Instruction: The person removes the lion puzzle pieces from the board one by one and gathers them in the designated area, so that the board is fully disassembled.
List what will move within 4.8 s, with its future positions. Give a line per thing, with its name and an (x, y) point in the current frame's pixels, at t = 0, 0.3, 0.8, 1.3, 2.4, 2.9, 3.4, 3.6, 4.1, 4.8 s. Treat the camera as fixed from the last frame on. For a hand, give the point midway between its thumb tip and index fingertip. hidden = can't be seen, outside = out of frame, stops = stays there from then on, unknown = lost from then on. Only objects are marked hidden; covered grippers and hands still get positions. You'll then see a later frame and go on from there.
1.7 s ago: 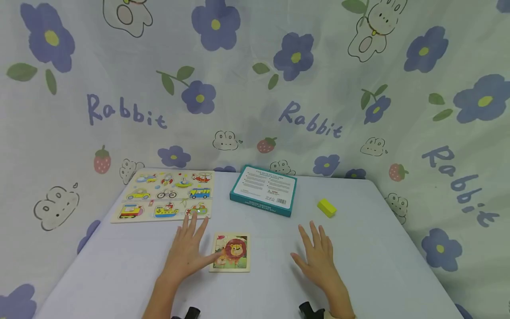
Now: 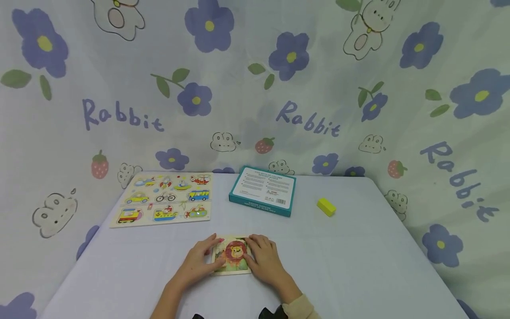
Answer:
dark green and brown corner puzzle piece: (242, 243) (242, 243) (242, 243) (243, 241) (241, 240) (243, 241) (253, 240) (261, 237) (281, 234) (295, 239)
right hand: (239, 249) (239, 250) (238, 247) (238, 247) (238, 245) (240, 245) (252, 241) (261, 239) (282, 235) (296, 239)

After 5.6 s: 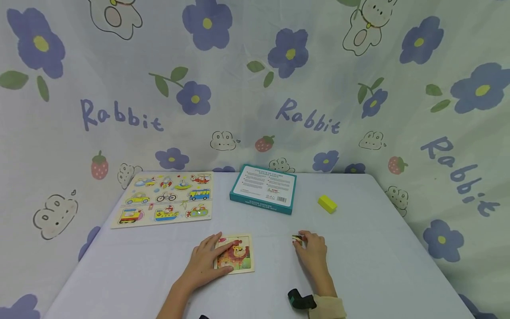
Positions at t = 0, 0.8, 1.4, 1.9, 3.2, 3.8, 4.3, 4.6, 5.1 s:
wooden lion puzzle board: (234, 255) (234, 254) (234, 255) (235, 258) (235, 264) stops
cream and red lion mane puzzle piece: (233, 240) (233, 240) (233, 240) (233, 240) (236, 250) stops
right hand: (293, 241) (294, 241) (283, 240) (253, 249) (237, 257) stops

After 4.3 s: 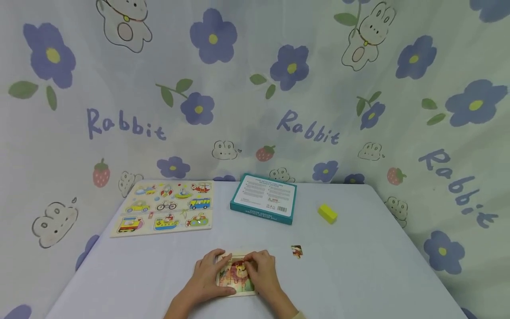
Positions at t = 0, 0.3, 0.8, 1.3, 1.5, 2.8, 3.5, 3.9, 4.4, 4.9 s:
cream and red lion mane puzzle piece: (238, 260) (239, 259) (239, 258) (245, 253) (252, 251) (276, 249) stops
right hand: (238, 265) (237, 267) (239, 265) (247, 259) (253, 256) (278, 250) (282, 251) (282, 251) (282, 251) (272, 254)

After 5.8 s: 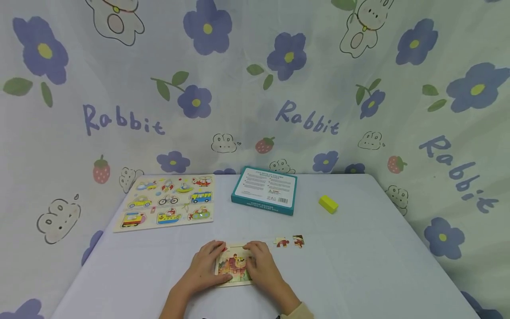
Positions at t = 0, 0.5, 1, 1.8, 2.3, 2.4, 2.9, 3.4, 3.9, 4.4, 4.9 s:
right hand: (240, 256) (229, 260) (223, 262) (221, 261) (220, 262) (220, 261) (221, 261) (220, 259) (223, 255) stops

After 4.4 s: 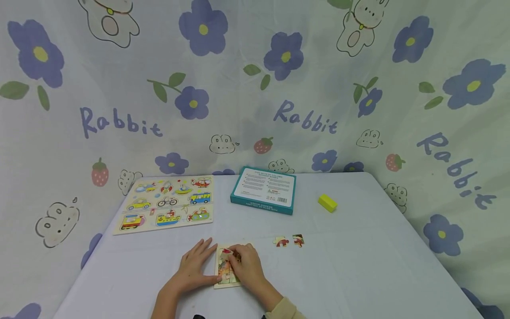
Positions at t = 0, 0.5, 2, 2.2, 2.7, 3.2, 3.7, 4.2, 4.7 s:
cream corner puzzle piece with red mark: (226, 253) (227, 252) (249, 239) (253, 238) (260, 238) (264, 239) stops
right hand: (222, 256) (222, 255) (244, 239) (249, 238) (257, 237) (260, 238) stops

